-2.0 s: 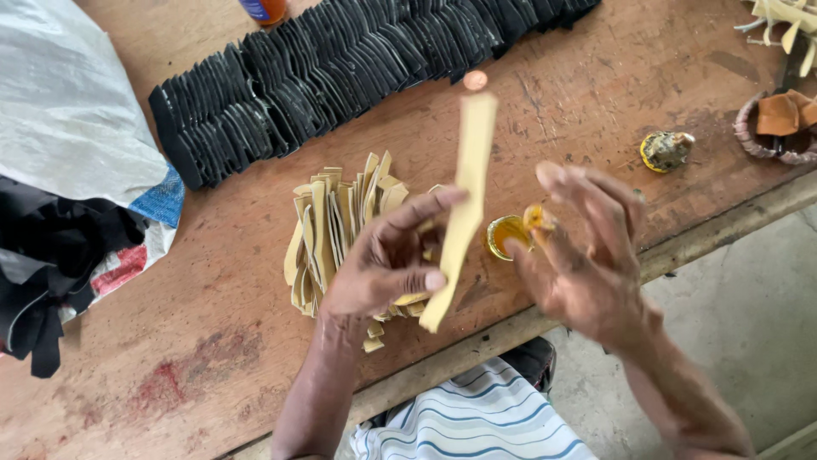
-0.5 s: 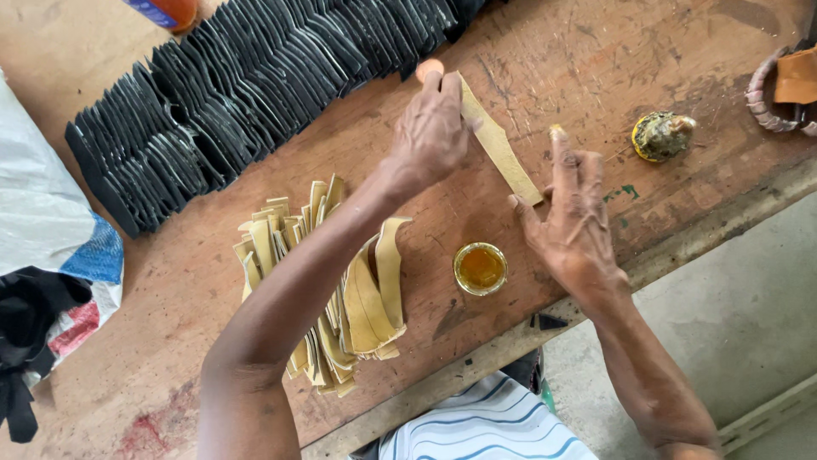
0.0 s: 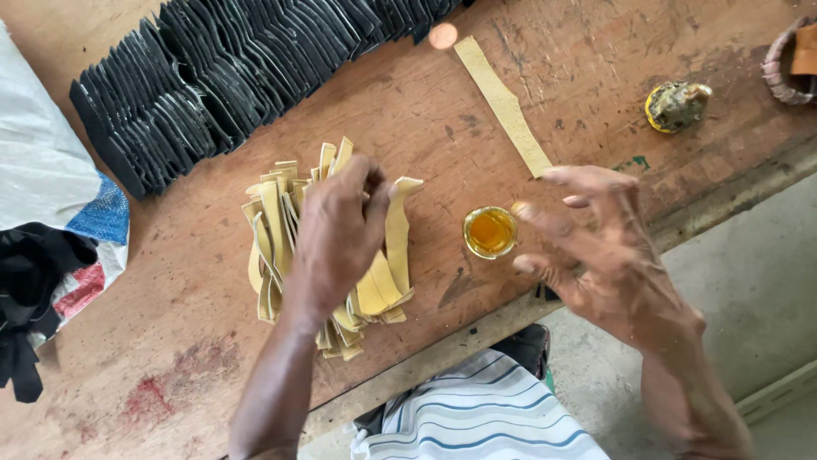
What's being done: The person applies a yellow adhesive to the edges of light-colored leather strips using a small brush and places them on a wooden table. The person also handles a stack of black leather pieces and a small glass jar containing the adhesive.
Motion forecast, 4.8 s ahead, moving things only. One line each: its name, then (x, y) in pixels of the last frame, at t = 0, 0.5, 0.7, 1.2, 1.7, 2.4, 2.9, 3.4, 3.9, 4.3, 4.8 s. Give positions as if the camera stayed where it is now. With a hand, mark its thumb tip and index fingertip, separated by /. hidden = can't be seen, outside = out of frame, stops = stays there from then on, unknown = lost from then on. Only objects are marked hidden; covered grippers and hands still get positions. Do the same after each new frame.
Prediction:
narrow tan leather strip: (398, 236) (398, 236) (397, 225) (407, 236) (400, 302) (416, 354) (412, 341) (417, 316) (415, 312) (433, 328) (412, 290)
left hand: (393, 180)/(386, 190) (397, 224)/(396, 206) (398, 234)/(399, 202) (419, 227)/(423, 222) (419, 245)/(413, 169) (425, 271)/(439, 187) (421, 253)/(427, 172) (427, 237)/(431, 153) (427, 233)/(428, 147) (437, 253)/(445, 174) (420, 238)/(420, 160)
right hand: (518, 269)/(515, 216) (513, 262)/(496, 228) (506, 248)/(495, 227) (508, 278)/(503, 240) (498, 290)/(516, 207) (474, 275)/(478, 180) (472, 269)/(472, 217) (466, 290)/(449, 264) (462, 284)/(446, 254) (487, 186)/(470, 154) (454, 284)/(453, 228)

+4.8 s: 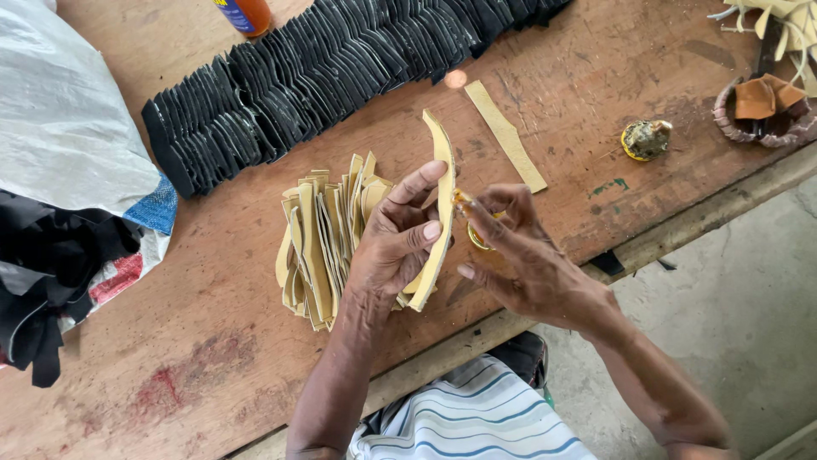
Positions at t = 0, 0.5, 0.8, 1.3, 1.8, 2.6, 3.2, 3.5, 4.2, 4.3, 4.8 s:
narrow tan leather strip: (444, 211) (438, 191) (424, 179) (415, 168) (411, 166) (478, 264) (506, 188) (498, 152) (505, 140) (504, 141) (503, 135)
left hand: (436, 228)/(438, 166) (438, 239)/(432, 148) (432, 237)/(409, 133) (427, 227)/(399, 124) (425, 226)/(397, 123) (441, 318)/(483, 217) (458, 208)/(484, 181) (480, 141)/(481, 139) (486, 128)/(469, 93) (486, 127)/(470, 89) (471, 113)/(467, 101)
right hand: (463, 275)/(465, 213) (467, 272)/(453, 245) (459, 289)/(451, 255) (453, 274)/(439, 251) (450, 281)/(433, 259) (518, 231)/(548, 215) (547, 226)/(588, 149) (529, 211)/(564, 150) (518, 194)/(562, 139) (517, 198)/(560, 143) (536, 201)/(570, 148)

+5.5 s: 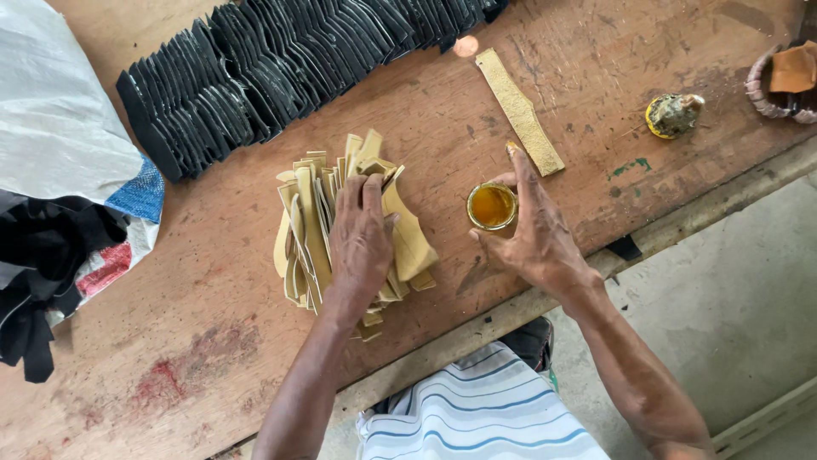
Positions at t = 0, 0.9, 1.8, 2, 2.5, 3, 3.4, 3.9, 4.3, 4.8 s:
wide curved tan leather piece: (406, 233) (406, 233) (396, 249) (384, 232) (420, 241) (422, 260) (425, 257) (417, 236) (423, 238) (428, 239)
left hand: (391, 213)/(379, 174) (364, 216)/(398, 182) (377, 207)/(380, 204) (360, 194)/(370, 187) (409, 226)/(395, 189) (420, 260)/(416, 194) (422, 258)/(418, 186) (418, 231)/(403, 155) (425, 239)/(411, 160) (428, 247)/(422, 159)
right hand: (473, 237)/(517, 146) (487, 254)/(486, 207) (505, 261)/(486, 219) (521, 249)/(515, 210) (491, 260)/(501, 184) (459, 270)/(459, 172) (455, 263)/(452, 172) (456, 265)/(435, 228) (454, 247)/(435, 216) (449, 220)/(452, 162)

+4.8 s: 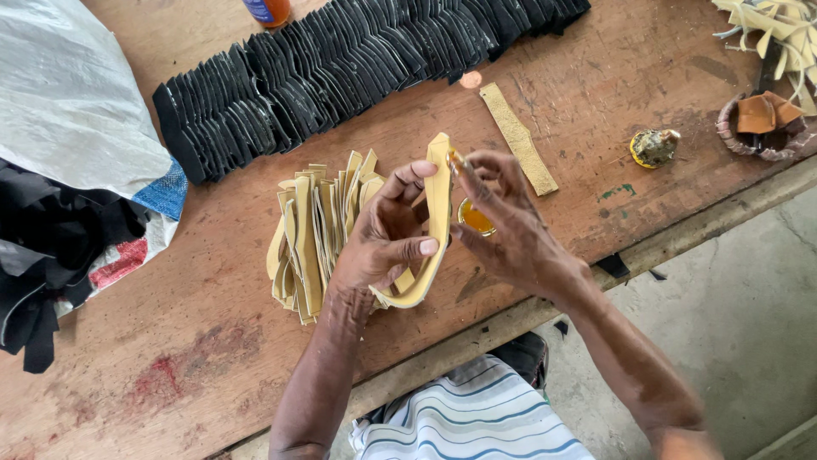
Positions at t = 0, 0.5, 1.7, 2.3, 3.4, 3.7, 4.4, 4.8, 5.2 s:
wide curved tan leather piece: (435, 243) (428, 211) (401, 189) (406, 193) (396, 166) (398, 166) (413, 181) (460, 275) (427, 267)
left hand: (435, 248)/(433, 171) (431, 242)/(411, 141) (406, 228)/(392, 191) (415, 265)/(406, 186) (424, 246)/(393, 156) (423, 247)/(392, 154) (427, 267)/(412, 165) (413, 350)/(474, 261) (399, 243)/(441, 236)
right hand: (453, 229)/(461, 171) (455, 266)/(456, 225) (501, 259)/(488, 221) (466, 286)/(473, 205) (452, 280)/(444, 242) (453, 295)/(443, 270) (471, 292)/(456, 277) (516, 224)/(516, 203) (525, 244)/(536, 193)

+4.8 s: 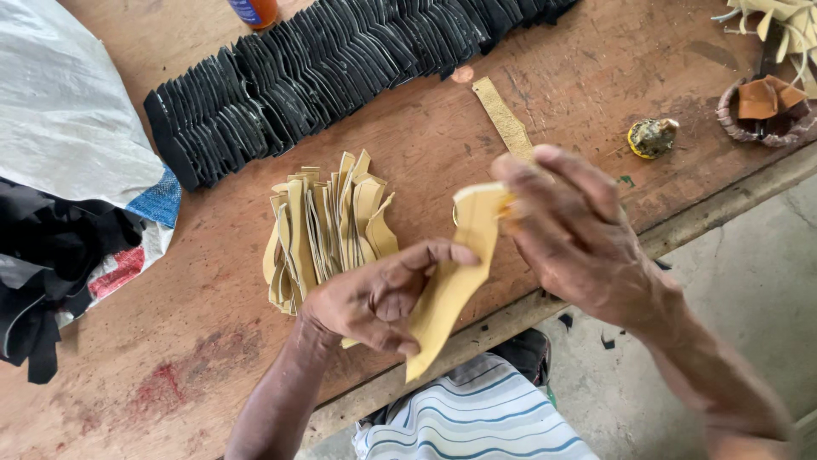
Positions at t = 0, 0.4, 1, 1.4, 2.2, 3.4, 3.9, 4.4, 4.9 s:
wide curved tan leather piece: (454, 275) (420, 266) (476, 145) (491, 129) (504, 130) stops
left hand: (408, 353)/(467, 260) (390, 245)/(433, 236) (463, 74)/(457, 82) (468, 104)/(459, 47) (475, 118)/(469, 69) (481, 154)/(480, 120) (482, 171)/(499, 135) (493, 163)/(501, 134) (482, 162)/(497, 130)
right hand: (510, 221)/(506, 202) (520, 241)/(527, 190) (531, 193)/(582, 122) (517, 198)/(562, 149) (523, 192)/(563, 156) (525, 196)/(556, 137) (524, 212)/(555, 152) (522, 205)/(542, 149) (523, 197)/(536, 146)

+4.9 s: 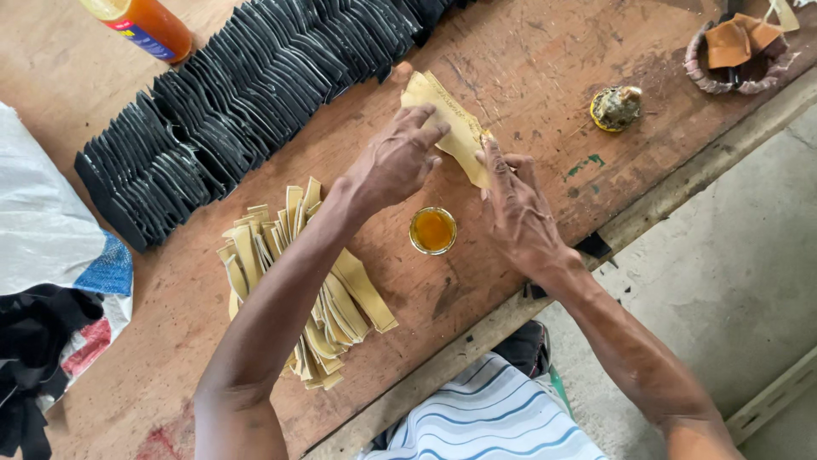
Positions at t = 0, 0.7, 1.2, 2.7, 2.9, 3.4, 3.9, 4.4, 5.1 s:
tan leather strip: (356, 279) (356, 279) (360, 263) (403, 302) (400, 295) (393, 273) (388, 261) (402, 279) (380, 250)
left hand: (439, 160)/(449, 122) (356, 193)/(359, 190) (332, 242)/(322, 228) (396, 335)/(391, 232) (395, 324)/(386, 223) (393, 292)/(372, 196) (387, 289)/(364, 183) (398, 310)/(389, 200) (383, 290)/(354, 165)
right hand: (487, 191)/(490, 136) (495, 238)/(492, 177) (456, 265)/(439, 220) (444, 321)/(423, 222) (443, 319)/(420, 237) (441, 315)/(413, 260) (439, 298)/(409, 278) (430, 244)/(411, 207) (428, 289)/(404, 271)

